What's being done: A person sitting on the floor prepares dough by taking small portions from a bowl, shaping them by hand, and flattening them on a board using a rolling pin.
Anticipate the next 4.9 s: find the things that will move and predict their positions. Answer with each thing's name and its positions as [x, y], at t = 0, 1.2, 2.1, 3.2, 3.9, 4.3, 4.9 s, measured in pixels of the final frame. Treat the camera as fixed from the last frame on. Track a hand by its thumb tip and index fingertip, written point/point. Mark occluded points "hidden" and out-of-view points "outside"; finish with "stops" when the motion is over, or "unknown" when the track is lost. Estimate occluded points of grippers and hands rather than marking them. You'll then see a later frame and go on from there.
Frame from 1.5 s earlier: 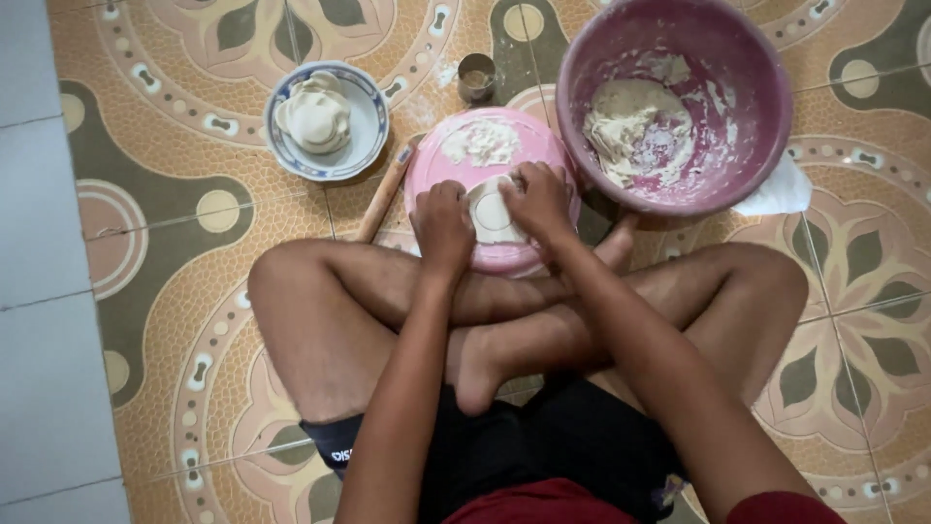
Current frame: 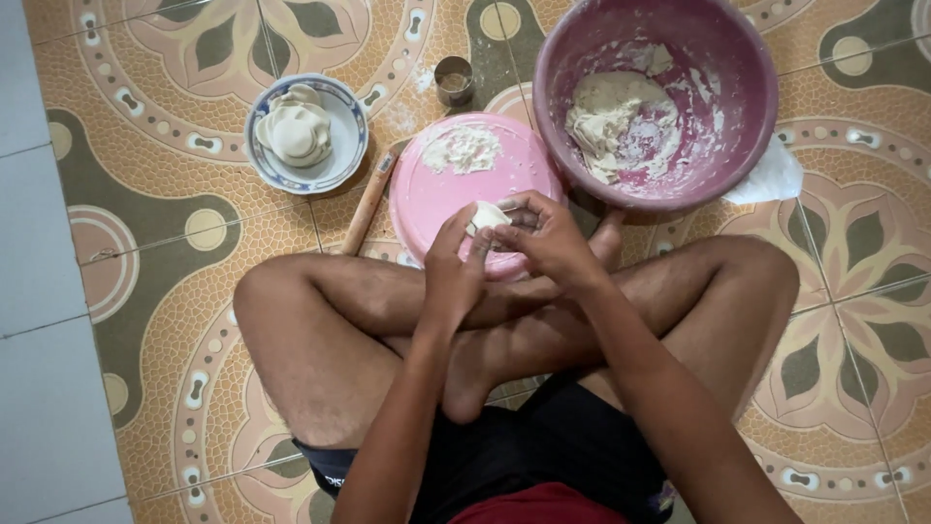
round flat dough wrapper: [486, 223] [486, 223] [486, 223] [464, 223] [459, 222] [338, 158] [273, 156]
dough trimming scrap: [489, 218] [514, 206] [638, 153] hidden hidden hidden hidden
left hand: [490, 235]/[477, 207] [515, 219]/[510, 208] [623, 176]/[619, 155] [469, 241]/[453, 214] [453, 234]/[453, 227] [317, 164]/[282, 133] [258, 160]/[223, 135]
right hand: [495, 232]/[502, 206] [526, 211]/[526, 209] [627, 181]/[639, 173] [479, 243]/[468, 207] [468, 227]/[473, 220] [340, 158]/[354, 156] [269, 152]/[283, 147]

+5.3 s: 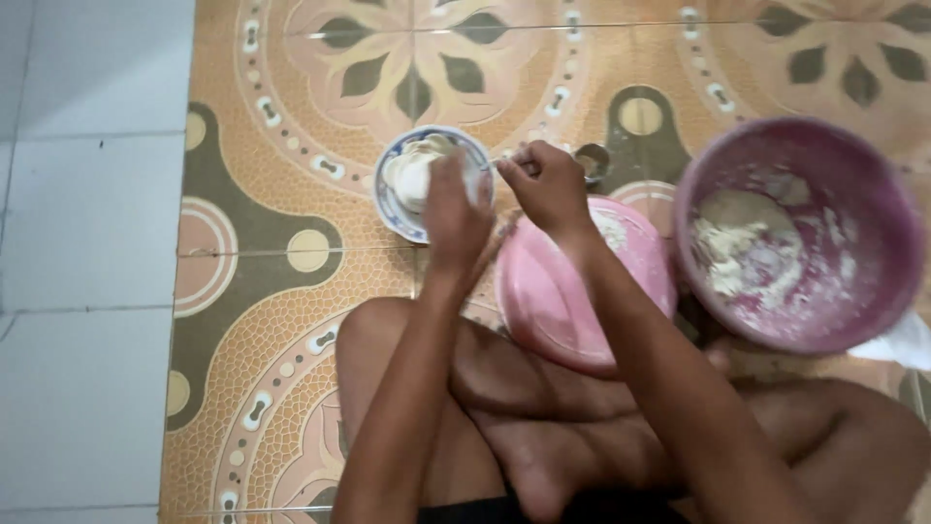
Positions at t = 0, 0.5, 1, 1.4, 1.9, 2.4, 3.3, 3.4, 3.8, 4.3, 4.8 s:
palm-sized lump of dough: hidden hidden [753, 216] [765, 209] [798, 186] [786, 181] [779, 186] [779, 188] [783, 195] [791, 193] [795, 190]
left hand: [486, 174]/[459, 148] [738, 199]/[746, 174] [731, 231]/[731, 219] [767, 207]/[759, 190] [803, 191]/[790, 186] [794, 183]/[779, 170] [783, 190]/[772, 179] [784, 191]/[771, 181] [790, 200]/[776, 189] [795, 195]/[783, 184] [800, 195]/[788, 184]
right hand: [501, 170]/[513, 170] [787, 197]/[791, 192] [719, 250]/[743, 224] [736, 242]/[754, 238] [853, 198]/[858, 185] [745, 221]/[773, 184] [743, 218]/[745, 222] [743, 217]/[744, 222] [738, 228]/[745, 216] [740, 223]/[744, 229] [826, 206]/[818, 182]

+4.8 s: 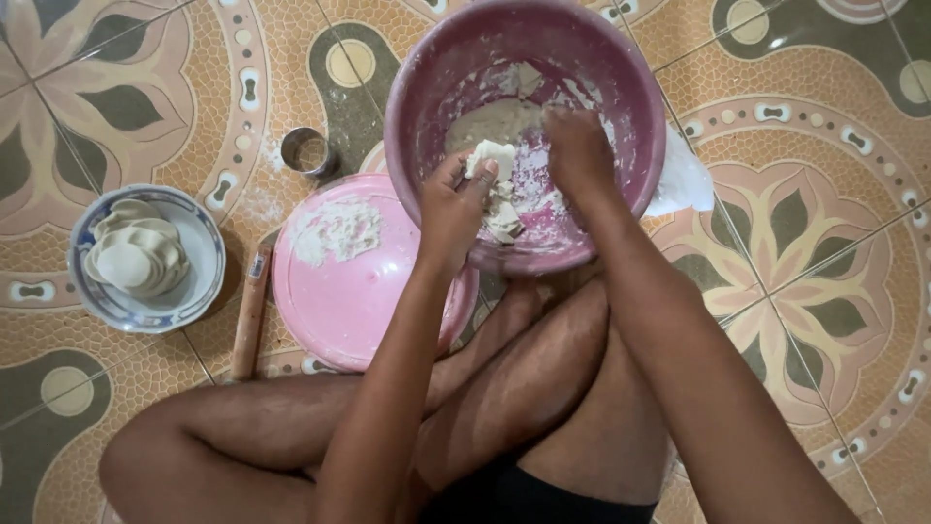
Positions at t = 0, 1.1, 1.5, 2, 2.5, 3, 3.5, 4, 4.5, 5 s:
palm-sized lump of dough: [492, 160] [491, 159] [492, 162] [488, 167] [482, 160] [489, 167] [483, 172] [491, 177] [502, 185] [502, 168]
small bit of dough: hidden hidden hidden [548, 132] [540, 143] [511, 162] hidden hidden hidden hidden
left hand: [494, 166]/[488, 154] [491, 161]/[486, 151] [492, 165]/[490, 155] [488, 168]/[488, 161] [483, 161]/[483, 152] [481, 167]/[483, 160] [486, 171]/[490, 166] [490, 178]/[489, 168] [494, 201]/[489, 170] [530, 189]/[493, 166]
right hand: [563, 141]/[548, 119] [552, 147]/[540, 121] [555, 140]/[551, 127] [557, 160]/[558, 157] [553, 142]/[548, 137] [520, 167]/[516, 163] [493, 182]/[495, 168] [500, 193]/[501, 173] [521, 177]/[517, 175] [529, 133]/[505, 147]

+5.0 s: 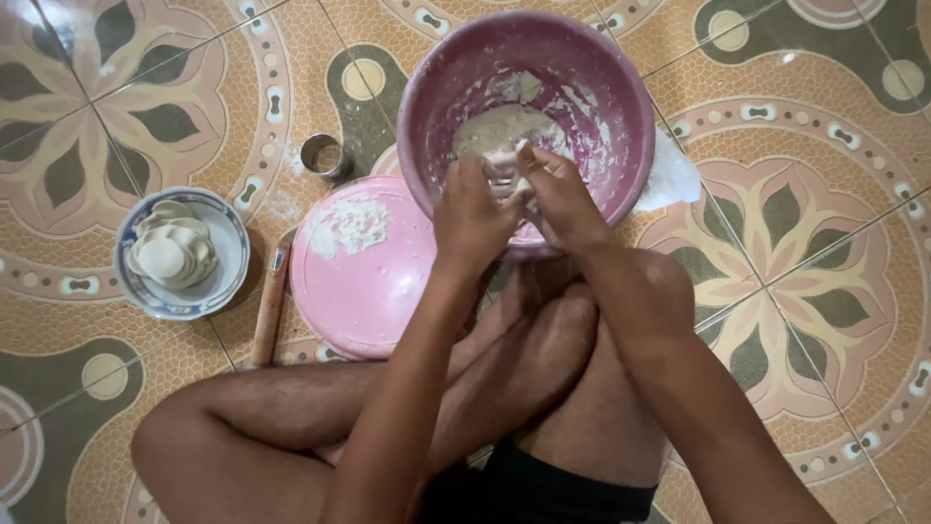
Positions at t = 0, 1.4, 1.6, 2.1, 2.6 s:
palm-sized lump of dough: [503, 178] [398, 321] [397, 324] [385, 303] [384, 317]
left hand: [529, 197]/[494, 177] [336, 328]/[336, 319] [344, 319]/[344, 309] [342, 315]/[348, 307] [340, 326]/[348, 313]
right hand: [528, 145]/[506, 159] [385, 278]/[377, 302] [396, 252]/[402, 307] [381, 262]/[368, 287] [361, 297]/[362, 286]

